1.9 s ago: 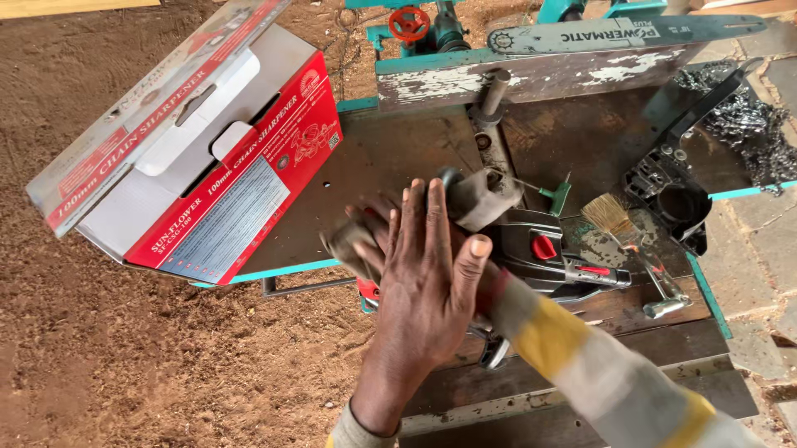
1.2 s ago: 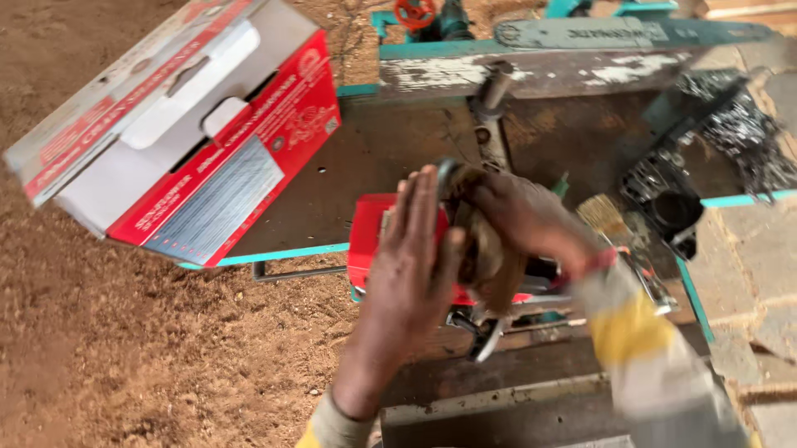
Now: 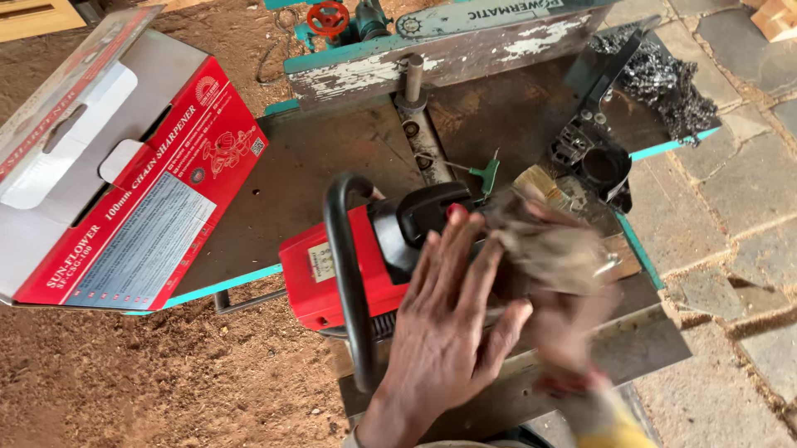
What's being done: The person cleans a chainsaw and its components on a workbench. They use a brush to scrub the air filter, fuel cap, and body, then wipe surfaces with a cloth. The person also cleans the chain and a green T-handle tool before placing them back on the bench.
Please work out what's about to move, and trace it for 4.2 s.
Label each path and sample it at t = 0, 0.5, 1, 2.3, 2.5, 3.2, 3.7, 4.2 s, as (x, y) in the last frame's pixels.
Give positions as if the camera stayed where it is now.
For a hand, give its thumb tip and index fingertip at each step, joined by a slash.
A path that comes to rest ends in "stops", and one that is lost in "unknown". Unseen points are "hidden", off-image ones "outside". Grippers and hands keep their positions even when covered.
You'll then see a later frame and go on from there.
red and black chainsaw body: (389, 255) (433, 239) (430, 243) (400, 248) (396, 245) (397, 246) (391, 264) (412, 249)
dirty beige cloth rag: (548, 249) (511, 276) (489, 244) (504, 231) (507, 198) (452, 189) (461, 192) (609, 156)
left hand: (512, 298)/(483, 234) (481, 211)/(443, 175) (493, 203)/(442, 174) (468, 197)/(422, 172) (470, 191)/(424, 169) (418, 238)/(357, 192) (396, 273)/(332, 212) (591, 181)/(589, 145)
right hand: (519, 265)/(519, 252) (503, 309)/(501, 271) (478, 271)/(463, 232) (500, 259)/(509, 229) (498, 256)/(496, 249) (438, 188)/(408, 181) (415, 256)/(404, 234) (484, 154)/(485, 108)

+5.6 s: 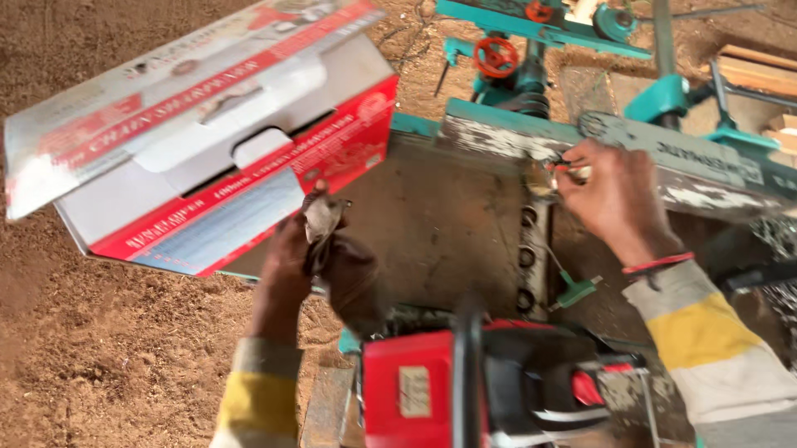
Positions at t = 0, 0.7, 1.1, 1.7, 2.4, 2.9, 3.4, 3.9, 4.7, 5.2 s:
dirty beige cloth rag: (336, 249) (327, 258) (310, 333) (297, 336) (326, 333) (342, 329) (345, 316) (340, 264) (335, 201) (343, 205)
paintbrush: (558, 177) (440, 199) (342, 210) (275, 267) (372, 239) (365, 268) (557, 235) (494, 211) (525, 189) (638, 204)
left hand: (315, 197)/(328, 196) (302, 211)/(313, 220) (280, 289)/(290, 293) (246, 336)/(270, 316) (289, 333)/(308, 320) (300, 326)/(312, 317) (318, 303)/(325, 301) (329, 261)/(312, 247) (393, 214)/(388, 180) (524, 165)/(526, 137)
right hand: (554, 170)/(569, 161) (423, 193)/(420, 185) (344, 206)/(341, 196) (274, 277)/(273, 268) (359, 249)/(354, 246) (358, 268)/(364, 268) (520, 245)/(534, 238) (476, 194)/(476, 193) (530, 197)/(528, 189) (627, 192)/(617, 192)

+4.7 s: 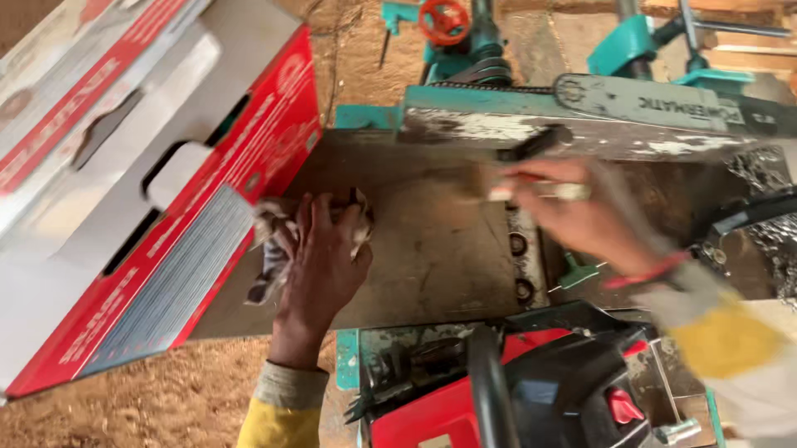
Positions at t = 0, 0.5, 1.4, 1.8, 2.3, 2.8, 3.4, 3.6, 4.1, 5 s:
red and black chainsaw body: (523, 392) (523, 392) (523, 392) (523, 392) (523, 392) (473, 386) (307, 190) (281, 196) stops
paintbrush: (511, 187) (634, 183) (647, 184) (548, 258) (561, 263) (598, 285) (553, 328) (416, 401) (471, 442) outside
left hand: (364, 239)/(352, 200) (508, 161)/(505, 127) (534, 154)/(550, 138) (546, 147)/(522, 140) (495, 271)/(460, 231) (448, 402)/(413, 310) (249, 145)/(227, 80) (254, 150)/(208, 94) outside/(458, 418) (474, 442)/(474, 425)
right hand: (519, 198)/(515, 187) (619, 173)/(607, 173) (658, 179)/(644, 175) (568, 252)/(554, 248) (567, 266)/(553, 257) (610, 300)/(587, 288) (594, 329)/(583, 291) (462, 394)/(448, 360) (574, 440)/(557, 408) outside

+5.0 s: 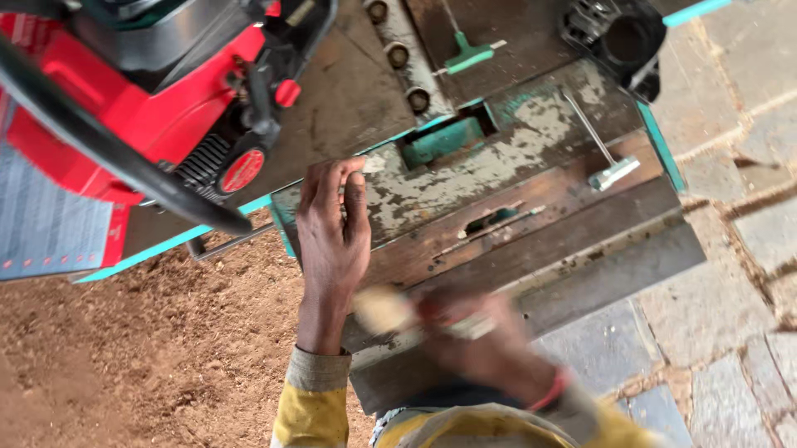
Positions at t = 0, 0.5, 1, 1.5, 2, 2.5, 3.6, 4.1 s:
paintbrush: (417, 315) (491, 336) (408, 415) (731, 234) (623, 112) (622, 106) outside outside
black clutch cover with brake guard: (613, 31) (613, 31) (613, 31) (613, 31) (613, 31) (613, 31) (665, 11) (691, 21)
silver T-shaped socket wrench: (613, 171) (613, 171) (613, 171) (613, 171) (550, 196) (536, 214) (642, 146) (642, 146)
left hand: (355, 176)/(355, 166) (476, 172)/(476, 159) (513, 144)/(514, 136) (609, 175)/(599, 154) (552, 205)/(540, 198) (532, 205)/(521, 195) (716, 24)/outside (748, 44)/outside
right hand: (437, 305)/(431, 290) (539, 333)/(529, 321) (445, 421)/(441, 407) (741, 238)/(726, 226) (643, 130)/(629, 113) (634, 116)/(621, 99) outside outside

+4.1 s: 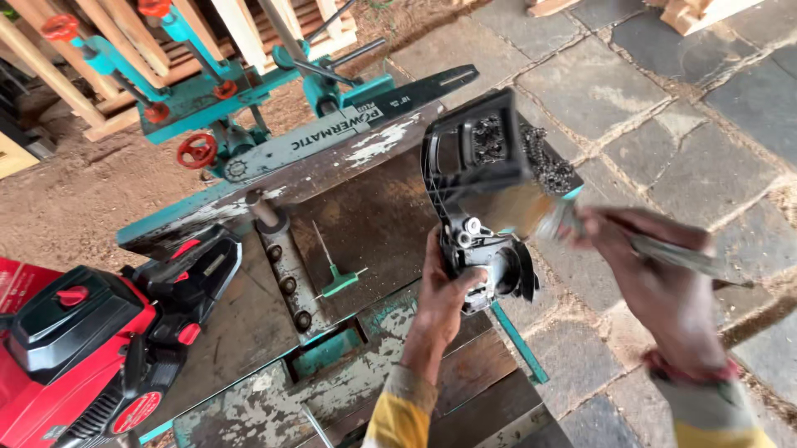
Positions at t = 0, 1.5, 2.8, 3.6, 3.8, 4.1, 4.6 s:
paintbrush: (579, 227) (543, 267) (360, 356) (569, 289) (454, 378) (487, 376) (488, 266)
black clutch cover with brake guard: (476, 230) (434, 231) (209, 288) outside (302, 436) (326, 423) (352, 433)
left hand: (483, 271)/(455, 216) (414, 218)/(429, 220) (182, 265)/(213, 264) (202, 398)/(247, 402) (231, 391)/(273, 390) (256, 382)/(289, 381) (340, 334)/(332, 336)
right hand: (574, 226)/(571, 212) (555, 293)/(553, 272) (388, 352)/(379, 342) (549, 291)/(543, 292) (497, 361)/(489, 364) (540, 348)/(529, 351) (514, 262)/(509, 254)

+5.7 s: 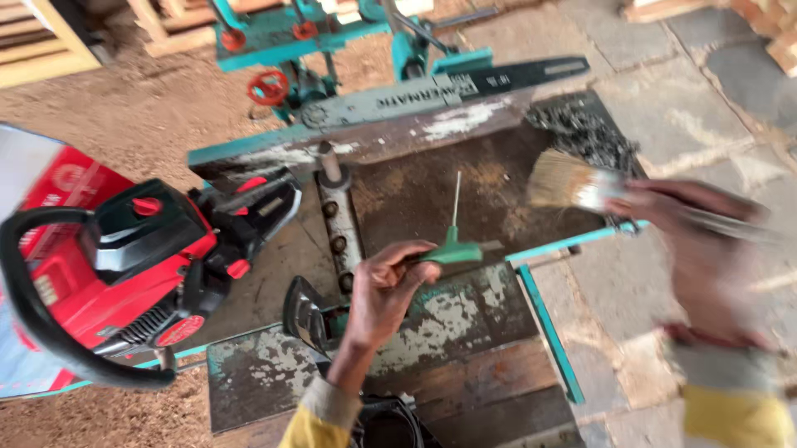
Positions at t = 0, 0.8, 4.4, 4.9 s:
paintbrush: (610, 193) (678, 229) (546, 218) (536, 235)
green T-handle key: (452, 250) (487, 270) (305, 260) (324, 265)
left hand: (431, 264)/(433, 248) (446, 271)/(465, 267) (327, 252)/(318, 277) (349, 260)/(330, 259)
right hand: (636, 212)/(626, 210) (635, 275)/(631, 276) (551, 205)/(553, 192) (549, 219)/(546, 212)

